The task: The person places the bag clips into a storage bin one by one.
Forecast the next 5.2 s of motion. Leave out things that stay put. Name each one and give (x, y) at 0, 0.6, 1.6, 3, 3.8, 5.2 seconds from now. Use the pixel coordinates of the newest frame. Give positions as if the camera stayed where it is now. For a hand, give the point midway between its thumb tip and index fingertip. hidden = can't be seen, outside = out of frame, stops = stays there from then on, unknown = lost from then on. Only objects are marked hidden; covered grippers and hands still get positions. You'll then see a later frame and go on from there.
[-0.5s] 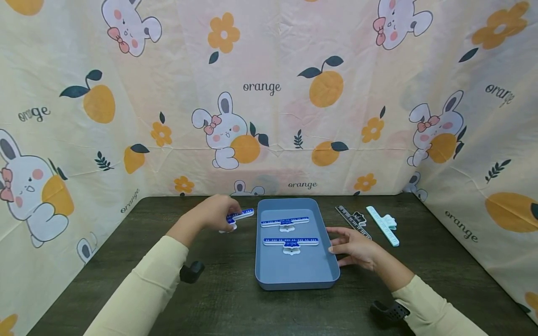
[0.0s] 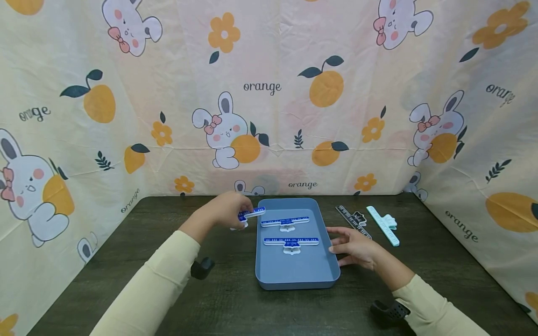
blue and white piano-pattern clip: (242, 217) (258, 215) (284, 215) stops
left hand: (248, 221) (264, 220) (290, 222) (295, 221) (294, 221) (257, 227)

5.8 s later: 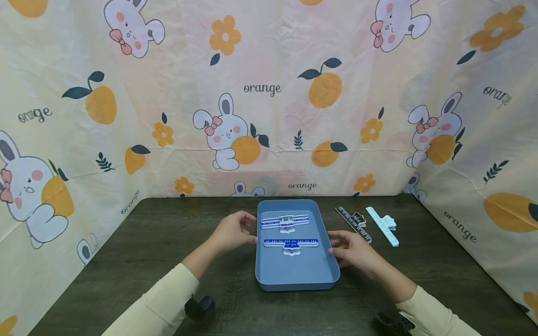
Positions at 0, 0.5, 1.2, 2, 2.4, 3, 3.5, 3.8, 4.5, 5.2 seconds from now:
right hand: (329, 244) (330, 244) (335, 248) (343, 248) (345, 244) (347, 234) (348, 228) (349, 222) stops

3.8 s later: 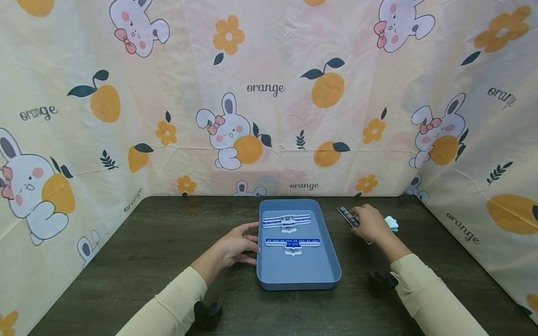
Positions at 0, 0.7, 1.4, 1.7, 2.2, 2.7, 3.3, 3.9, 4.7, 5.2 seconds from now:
black piano-pattern clip: (356, 223) (355, 224) (353, 223) (353, 225) (353, 226) (346, 225) (331, 224) (311, 229) (301, 237) (298, 236)
right hand: (351, 222) (354, 223) (354, 224) (354, 224) (355, 227) (346, 226) (332, 224) (313, 230) (300, 236) (300, 235)

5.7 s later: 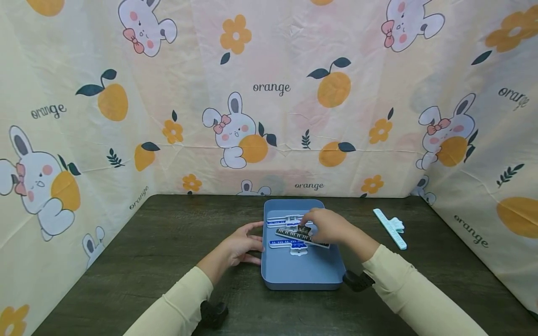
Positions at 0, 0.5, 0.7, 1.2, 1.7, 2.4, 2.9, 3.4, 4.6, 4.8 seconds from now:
right hand: (307, 233) (309, 238) (312, 240) (320, 238) (328, 238) (345, 234) (360, 236) (369, 234) (389, 223) (392, 223)

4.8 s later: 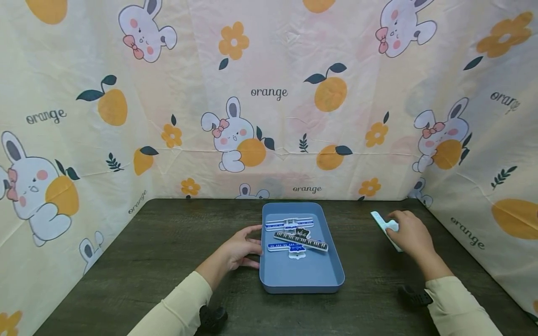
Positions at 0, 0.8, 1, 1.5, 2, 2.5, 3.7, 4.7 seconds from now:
pale turquoise bag clip: (388, 230) (388, 230) (388, 230) (388, 230) (388, 232) (387, 233) (375, 235) (360, 233)
right hand: (389, 225) (388, 229) (388, 227) (388, 228) (388, 228) (385, 230) (372, 233) (357, 230)

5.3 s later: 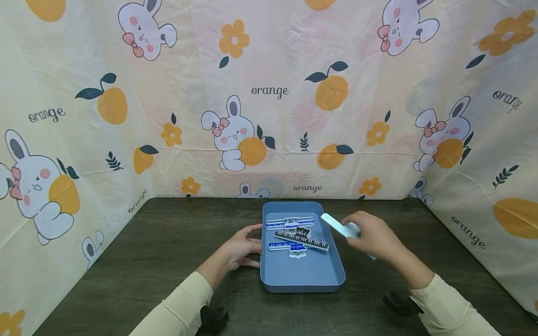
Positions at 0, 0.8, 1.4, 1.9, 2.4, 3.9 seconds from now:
pale turquoise bag clip: (348, 234) (329, 241) (317, 240) (310, 245) (305, 253) (301, 264)
right hand: (345, 233) (325, 241) (312, 241) (305, 245) (299, 254) (302, 255)

